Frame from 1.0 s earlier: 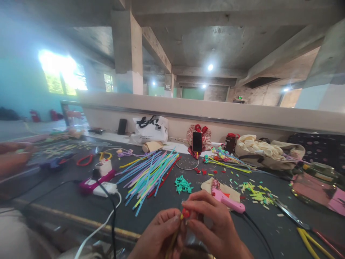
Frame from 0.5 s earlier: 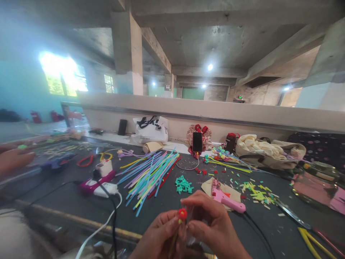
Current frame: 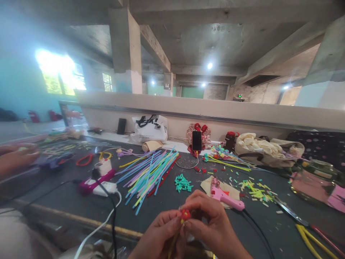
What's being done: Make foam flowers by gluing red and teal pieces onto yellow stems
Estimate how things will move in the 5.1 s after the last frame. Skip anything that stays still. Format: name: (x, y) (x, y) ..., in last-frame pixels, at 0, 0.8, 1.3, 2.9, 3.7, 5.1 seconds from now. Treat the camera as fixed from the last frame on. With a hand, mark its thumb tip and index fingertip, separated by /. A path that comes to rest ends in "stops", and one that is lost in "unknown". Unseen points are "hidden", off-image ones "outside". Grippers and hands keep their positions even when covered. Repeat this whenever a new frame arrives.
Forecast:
yellow stem with red foam flower: (177, 235) (170, 220) (175, 212) (161, 220) (176, 215) (160, 204)
left hand: (181, 217)/(185, 238) (171, 200)/(173, 198) (173, 207)/(174, 205) (146, 183)/(149, 181) (174, 184)/(173, 187) (172, 190)/(167, 196)
right hand: (183, 226)/(181, 217) (183, 208)/(183, 210) (173, 215)/(175, 232) (243, 211)/(232, 212) (192, 239)/(195, 248) (177, 189)/(173, 182)

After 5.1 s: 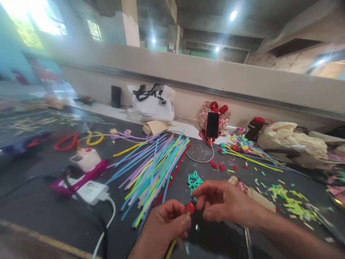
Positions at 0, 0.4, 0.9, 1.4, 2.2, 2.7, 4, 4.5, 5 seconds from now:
yellow stem with red foam flower: (175, 240) (201, 256) (180, 240) (173, 244) outside outside outside (190, 255) outside
small teal foam piece: hidden hidden hidden hidden (217, 219) hidden (200, 215) (201, 213) (202, 212)
left hand: (194, 218)/(184, 221) (205, 253)/(202, 258) (195, 207)/(189, 214) (188, 203)/(185, 209) (200, 210)/(198, 226) (199, 212)/(196, 224) (204, 217)/(197, 221) (203, 215)/(197, 208) (201, 215)/(196, 210)
right hand: (205, 223)/(194, 201) outside/(198, 238) (207, 188)/(201, 182) (209, 184)/(201, 183) (226, 217)/(222, 222) (209, 211)/(202, 210) (209, 220)/(204, 215) (209, 226)/(204, 222) (209, 213)/(207, 213)

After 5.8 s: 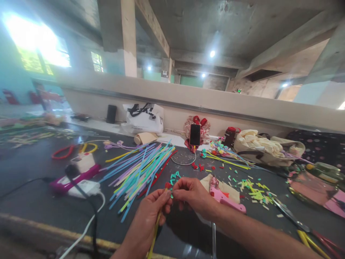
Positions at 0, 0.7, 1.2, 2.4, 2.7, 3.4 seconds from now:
yellow stem with red foam flower: (158, 222) (157, 228) (154, 230) (150, 237) (151, 238) (151, 233)
right hand: (174, 196)/(174, 196) (174, 197)/(174, 197) (174, 190)/(173, 192) (181, 201)/(177, 204) (180, 200)/(176, 203) (182, 191)/(176, 194)

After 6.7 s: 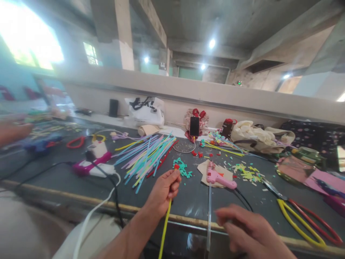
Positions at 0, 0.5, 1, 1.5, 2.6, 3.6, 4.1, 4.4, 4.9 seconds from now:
yellow stem with red foam flower: (168, 212) (186, 198) (183, 195) (186, 200) (184, 201) (183, 203) (184, 200) (184, 198) (204, 191)
pink hot glue gun: (217, 178) (217, 178) (217, 178) (217, 178) (217, 178) (214, 174) (218, 167) (229, 162) (226, 164)
brown paper mat: (215, 175) (215, 175) (215, 175) (215, 175) (215, 175) (215, 175) (212, 169) (213, 163) (218, 168)
left hand: (181, 174)/(178, 181) (184, 160)/(183, 165) (182, 168)/(181, 175) (184, 172)/(185, 177) (189, 183)/(188, 187) (191, 184)/(192, 190) (191, 184)/(191, 190) (191, 184)/(191, 190) (210, 158)/(212, 160)
right hand: (223, 225)/(215, 223) (182, 191)/(186, 198) (180, 184)/(184, 192) (195, 177)/(195, 179) (236, 204)/(235, 211) (219, 183)/(219, 176) (221, 173)/(219, 169) (229, 162)/(223, 163) (226, 165)/(223, 168)

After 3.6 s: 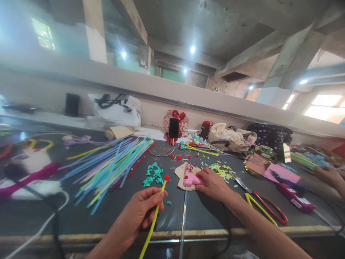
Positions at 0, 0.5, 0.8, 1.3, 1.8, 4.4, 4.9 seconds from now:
yellow stem with red foam flower: (155, 217) (157, 214) (157, 211) (181, 198) (179, 195) (151, 211) (150, 211)
pink hot glue gun: (192, 178) (196, 170) (206, 164) (204, 166) (222, 158) hidden hidden
brown paper mat: (189, 177) (190, 173) (191, 167) (197, 171) (199, 174) (188, 175) (188, 175)
left hand: (166, 193)/(166, 200) (166, 193)/(166, 199) (165, 193)/(165, 200) (188, 161)/(190, 164) (189, 164)/(189, 164) (158, 193)/(152, 201) (158, 193)/(151, 201)
right hand: (197, 187)/(197, 179) (199, 176)/(197, 172) (206, 164)/(201, 166) (203, 168)/(200, 171) (222, 159)/(214, 160) unknown

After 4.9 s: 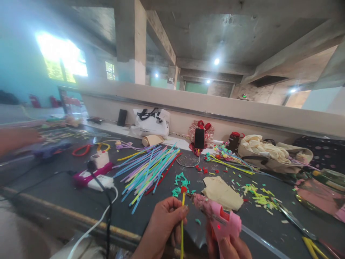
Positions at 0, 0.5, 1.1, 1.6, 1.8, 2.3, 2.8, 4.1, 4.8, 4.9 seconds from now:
yellow stem with red foam flower: (182, 224) (180, 222) (167, 235) (165, 238) (169, 238) (175, 234) (174, 234) (174, 231) (174, 233) (172, 236)
pink hot glue gun: hidden (240, 208) (225, 201) (225, 204) stops
small teal foam piece: (198, 221) (198, 221) (198, 221) hidden hidden hidden hidden (189, 205) (190, 207) (194, 205)
left hand: (189, 206)/(183, 213) (187, 202)/(182, 213) (183, 196)/(181, 201) (186, 201)/(184, 210) (188, 202)/(186, 210) (190, 203)/(189, 213) (190, 204)/(189, 214) stops

